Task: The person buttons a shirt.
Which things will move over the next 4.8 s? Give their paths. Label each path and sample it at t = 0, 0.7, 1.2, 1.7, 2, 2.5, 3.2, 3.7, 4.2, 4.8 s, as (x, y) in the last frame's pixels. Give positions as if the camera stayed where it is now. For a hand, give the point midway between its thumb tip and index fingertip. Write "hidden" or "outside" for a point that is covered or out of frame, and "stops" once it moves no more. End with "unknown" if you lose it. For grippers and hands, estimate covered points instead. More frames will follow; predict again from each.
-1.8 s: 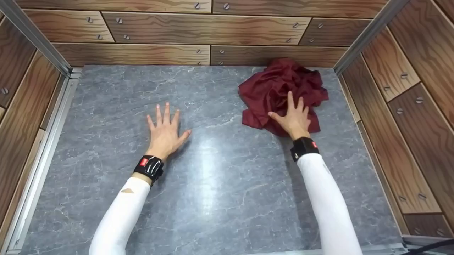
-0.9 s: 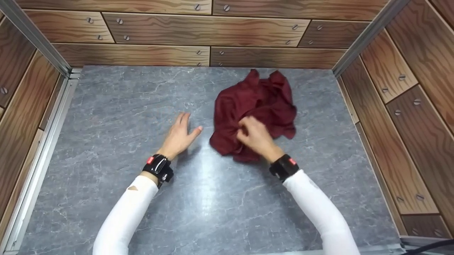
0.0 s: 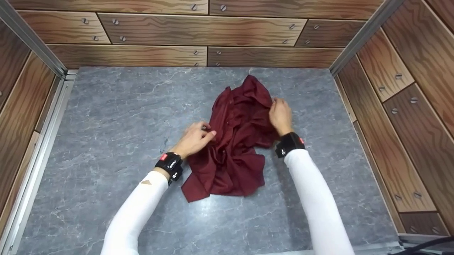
maroon button-up shirt: (233, 140) (230, 149) (230, 146) (226, 149) stops
left hand: (221, 140) (217, 123) (213, 101) (216, 129) (200, 111) (197, 117) (184, 105) (180, 112) (186, 126) (187, 116)
right hand: (279, 105) (258, 116) (275, 100) (260, 127) (260, 123) (271, 119) (280, 110) (278, 113) (256, 107) (253, 106)

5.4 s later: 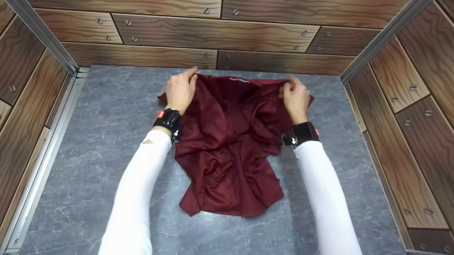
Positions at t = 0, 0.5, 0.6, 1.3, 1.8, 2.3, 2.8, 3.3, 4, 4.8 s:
left hand: (205, 78) (186, 123) (188, 125) (181, 123) (208, 132) unknown
right hand: (292, 85) (288, 120) (289, 124) (283, 122) (257, 121) (258, 114) (245, 112) (266, 130) (269, 125) (265, 141)

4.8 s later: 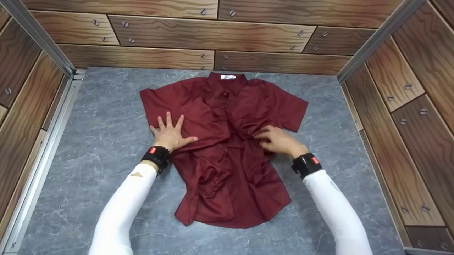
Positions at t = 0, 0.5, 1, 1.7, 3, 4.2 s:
right hand: (263, 141) (266, 124) (267, 118) (269, 125) (240, 153) (242, 157)

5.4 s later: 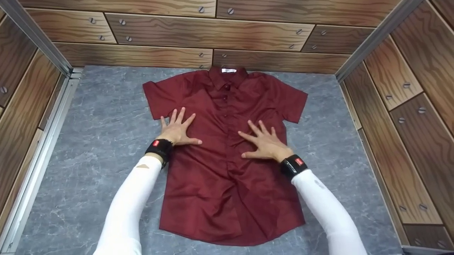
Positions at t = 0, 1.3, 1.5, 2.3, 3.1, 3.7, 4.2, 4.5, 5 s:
maroon button-up shirt: (228, 149) (228, 149) (228, 148) (228, 145) (230, 129) (228, 134) (227, 134) (228, 134) (228, 141)
right hand: (248, 146) (288, 153) (289, 154) (289, 144) (298, 126) (284, 151) (242, 142) (239, 145) unknown

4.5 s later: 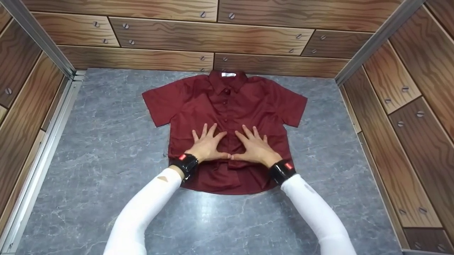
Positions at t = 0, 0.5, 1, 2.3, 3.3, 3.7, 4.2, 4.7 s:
maroon button-up shirt: (228, 137) (228, 144) (228, 150) (228, 151) (230, 158) stops

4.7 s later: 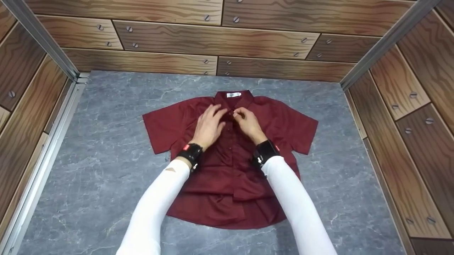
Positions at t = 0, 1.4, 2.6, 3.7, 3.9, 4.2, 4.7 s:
right hand: (240, 118) (241, 113) (249, 123) (243, 123) stops

